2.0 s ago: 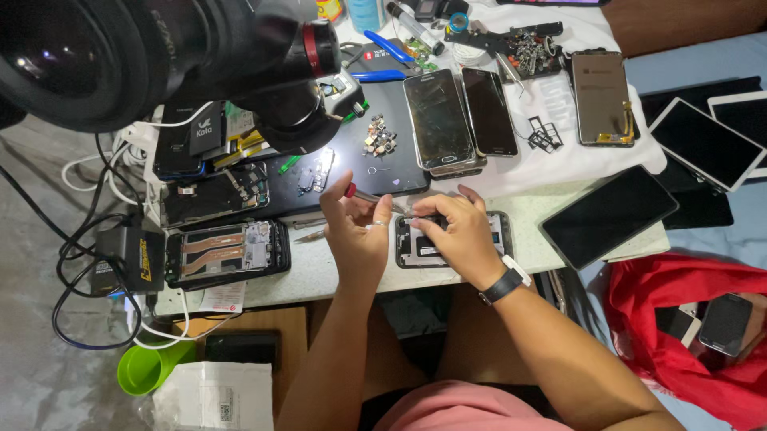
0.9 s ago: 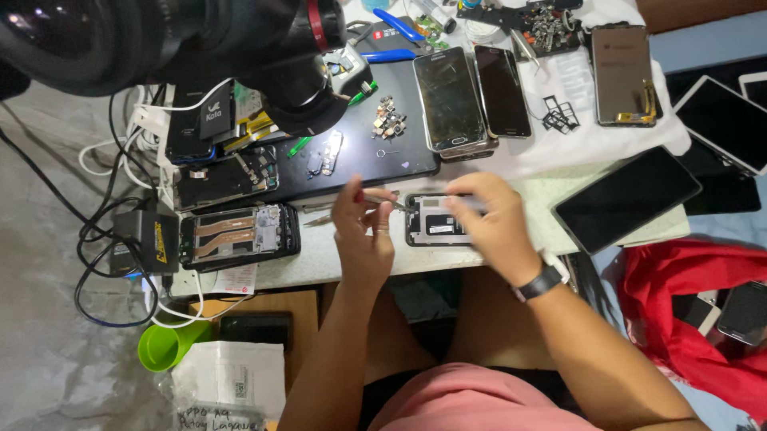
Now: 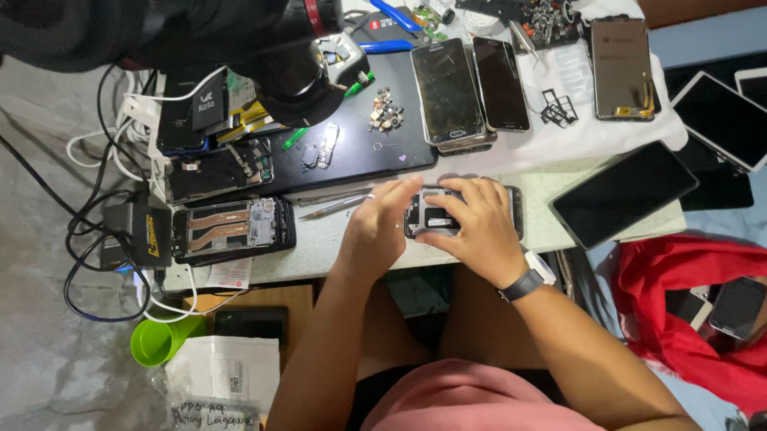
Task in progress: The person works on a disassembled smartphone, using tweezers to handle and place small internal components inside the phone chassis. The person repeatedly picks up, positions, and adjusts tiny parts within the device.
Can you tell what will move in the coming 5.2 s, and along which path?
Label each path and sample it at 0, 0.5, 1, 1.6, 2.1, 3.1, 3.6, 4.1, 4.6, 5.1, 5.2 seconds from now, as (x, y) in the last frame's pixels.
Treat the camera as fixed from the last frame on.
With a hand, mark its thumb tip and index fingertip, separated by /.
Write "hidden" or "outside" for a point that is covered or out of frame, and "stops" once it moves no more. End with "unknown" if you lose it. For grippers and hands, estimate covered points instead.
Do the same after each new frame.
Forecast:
left hand: (404, 202)/(412, 180) (402, 196)/(397, 168) (402, 196)/(400, 167) (408, 201)/(409, 183) (409, 194)/(403, 168) (407, 194)/(404, 168) (402, 195)/(406, 171) (400, 188)/(395, 162) (411, 195)/(410, 164) (407, 195)/(403, 163) (406, 195)/(404, 163)
right hand: (421, 239)/(431, 201) (420, 240)/(430, 201) (420, 241)/(430, 201) (419, 240)/(429, 201) (419, 241)/(431, 202) (398, 208)/(406, 191) (399, 207)/(407, 195) (400, 205)/(398, 193) (403, 209)/(406, 196) (427, 196)/(413, 179) (424, 196)/(412, 182)

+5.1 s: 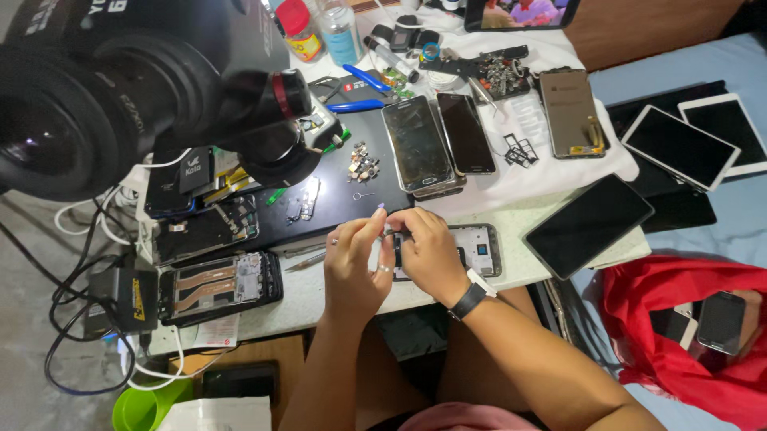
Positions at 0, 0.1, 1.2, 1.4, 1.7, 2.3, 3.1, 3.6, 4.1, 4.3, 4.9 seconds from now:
red-capped precision screwdriver: hidden hidden (374, 228) (367, 226) (358, 231) (362, 232) (371, 265) hidden hidden hidden hidden
left hand: (388, 240)/(381, 212) (387, 239)/(382, 212) (388, 236)/(369, 209) (383, 225)/(356, 204) (375, 226)/(341, 208) (380, 229)/(345, 213) (378, 266)/(366, 243) (383, 270)/(384, 249) (386, 267)/(386, 248) (387, 266)/(385, 249) (389, 266)/(392, 248)
right hand: (408, 238)/(394, 223) (405, 238)/(393, 225) (405, 247)/(400, 238) (404, 245)/(399, 236) (403, 246)/(399, 236) (402, 250)/(410, 241) (408, 251)/(403, 239) (408, 250)/(403, 240) (408, 249)/(403, 240) (408, 251)/(404, 241) (402, 260)/(402, 249)

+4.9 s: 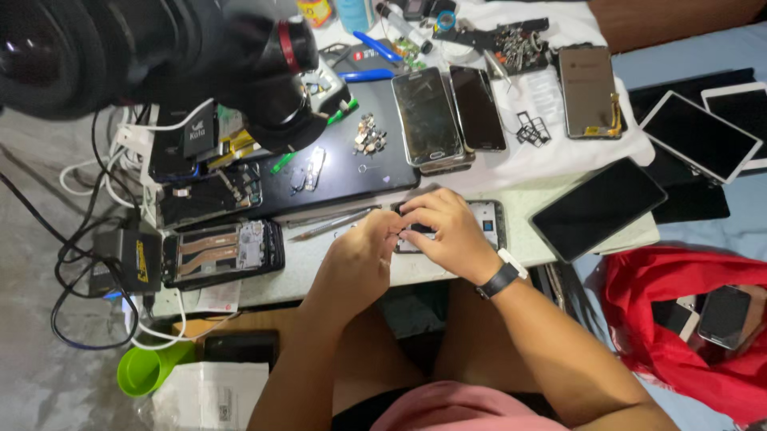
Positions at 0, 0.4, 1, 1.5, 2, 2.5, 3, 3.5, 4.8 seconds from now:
left hand: (391, 240)/(396, 221) (395, 246)/(405, 234) (400, 251)/(395, 236) (401, 242)/(394, 225) (414, 239)/(396, 218) (386, 249)/(402, 222) (398, 241)/(403, 227) (405, 236)/(402, 221) (408, 238)/(396, 226)
right hand: (404, 236)/(405, 225) (406, 232)/(407, 225) (408, 232)/(404, 226) (404, 238)/(402, 228) (396, 247)/(393, 233) (389, 249)/(399, 240) (392, 247)/(403, 244) (394, 249)/(397, 236) (424, 222)/(413, 200)

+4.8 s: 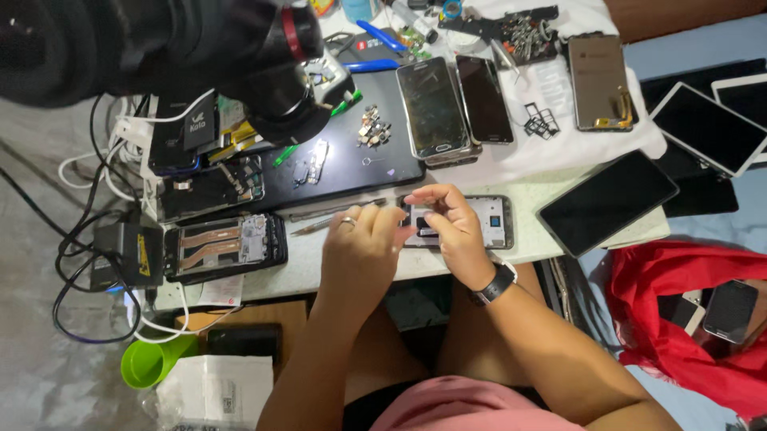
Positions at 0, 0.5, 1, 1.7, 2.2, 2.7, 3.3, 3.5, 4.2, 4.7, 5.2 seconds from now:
disassembled smartphone chassis: (455, 221) (453, 221) (452, 222) (454, 219) (454, 220) (444, 209) (443, 209) (442, 209) (447, 213) stops
left hand: (412, 234)/(400, 221) (412, 230)/(403, 218) (410, 231)/(395, 207) (398, 212)/(380, 202) (408, 213)/(393, 205) (399, 218)/(383, 209) (399, 220)/(390, 212) (408, 224)/(401, 210) (418, 228)/(424, 214) (414, 233)/(424, 209) (415, 225)/(423, 212)
right hand: (429, 217)/(417, 195) (428, 223)/(415, 208) (428, 220)/(420, 213) (418, 247)/(422, 231) (424, 238)/(427, 228) (437, 198)/(429, 199) (430, 218)/(419, 215) (429, 219)/(420, 216) (408, 237)/(411, 228) stops

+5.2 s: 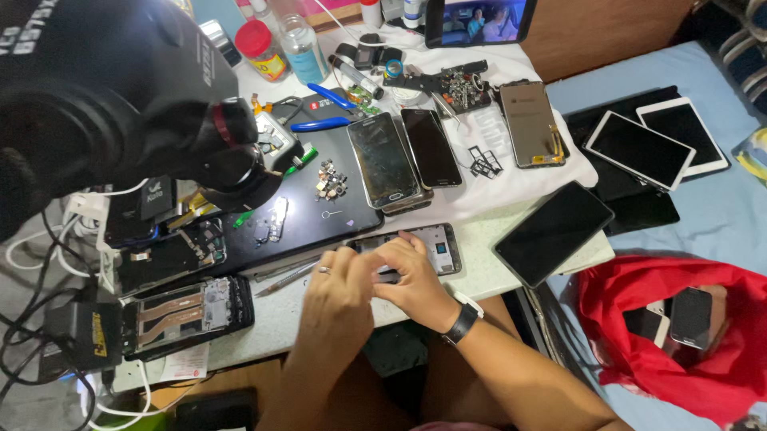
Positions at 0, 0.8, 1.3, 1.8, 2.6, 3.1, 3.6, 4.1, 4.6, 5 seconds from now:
disassembled smartphone chassis: (405, 253) (401, 254) (401, 258) (399, 260) (402, 259) (397, 261) (398, 258) (401, 259) (401, 259) (390, 260)
red-capped precision screwdriver: hidden hidden hidden hidden hidden hidden hidden (337, 275) (344, 273) (348, 264)
left hand: (369, 275)/(375, 262) (370, 275)/(370, 268) (376, 271)/(368, 268) (366, 285)/(372, 260) (369, 277)/(359, 254) (370, 271)/(360, 260) (365, 270)/(354, 256) (352, 263)/(336, 254) (358, 261)/(343, 252) (357, 266)/(344, 256)
right hand: (372, 289)/(372, 270) (370, 285)/(372, 265) (371, 288)/(378, 272) (369, 290)/(368, 272) (367, 295)/(369, 286) (378, 297)/(369, 268) (376, 290)/(369, 277) (380, 284)/(382, 276) (384, 284)/(385, 279) (407, 247)/(402, 242)

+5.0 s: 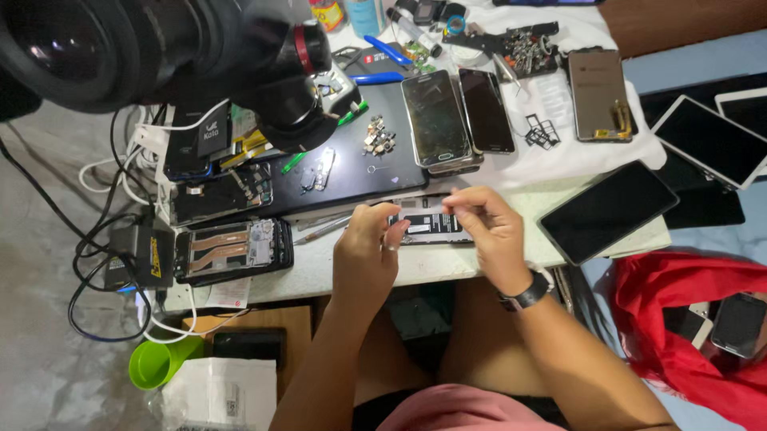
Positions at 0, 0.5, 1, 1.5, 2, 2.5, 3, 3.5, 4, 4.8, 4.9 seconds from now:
left hand: (406, 222)/(394, 209) (421, 225)/(411, 210) (434, 231)/(437, 218) (426, 246)/(438, 229) (430, 234)/(435, 218) (433, 246)/(440, 227) (432, 237)/(436, 227) (436, 238)/(436, 231) (434, 239)/(439, 220) (438, 231)/(437, 210) (439, 231)/(432, 217)
right hand: (456, 210)/(452, 204) (439, 240)/(438, 235) (439, 241)/(438, 233) (416, 254)/(420, 233) (424, 247)/(426, 236) (427, 245)/(429, 227) (431, 244)/(430, 232) (429, 247)/(430, 239) (430, 251)/(427, 238) (459, 223)/(454, 210) (469, 224)/(463, 217)

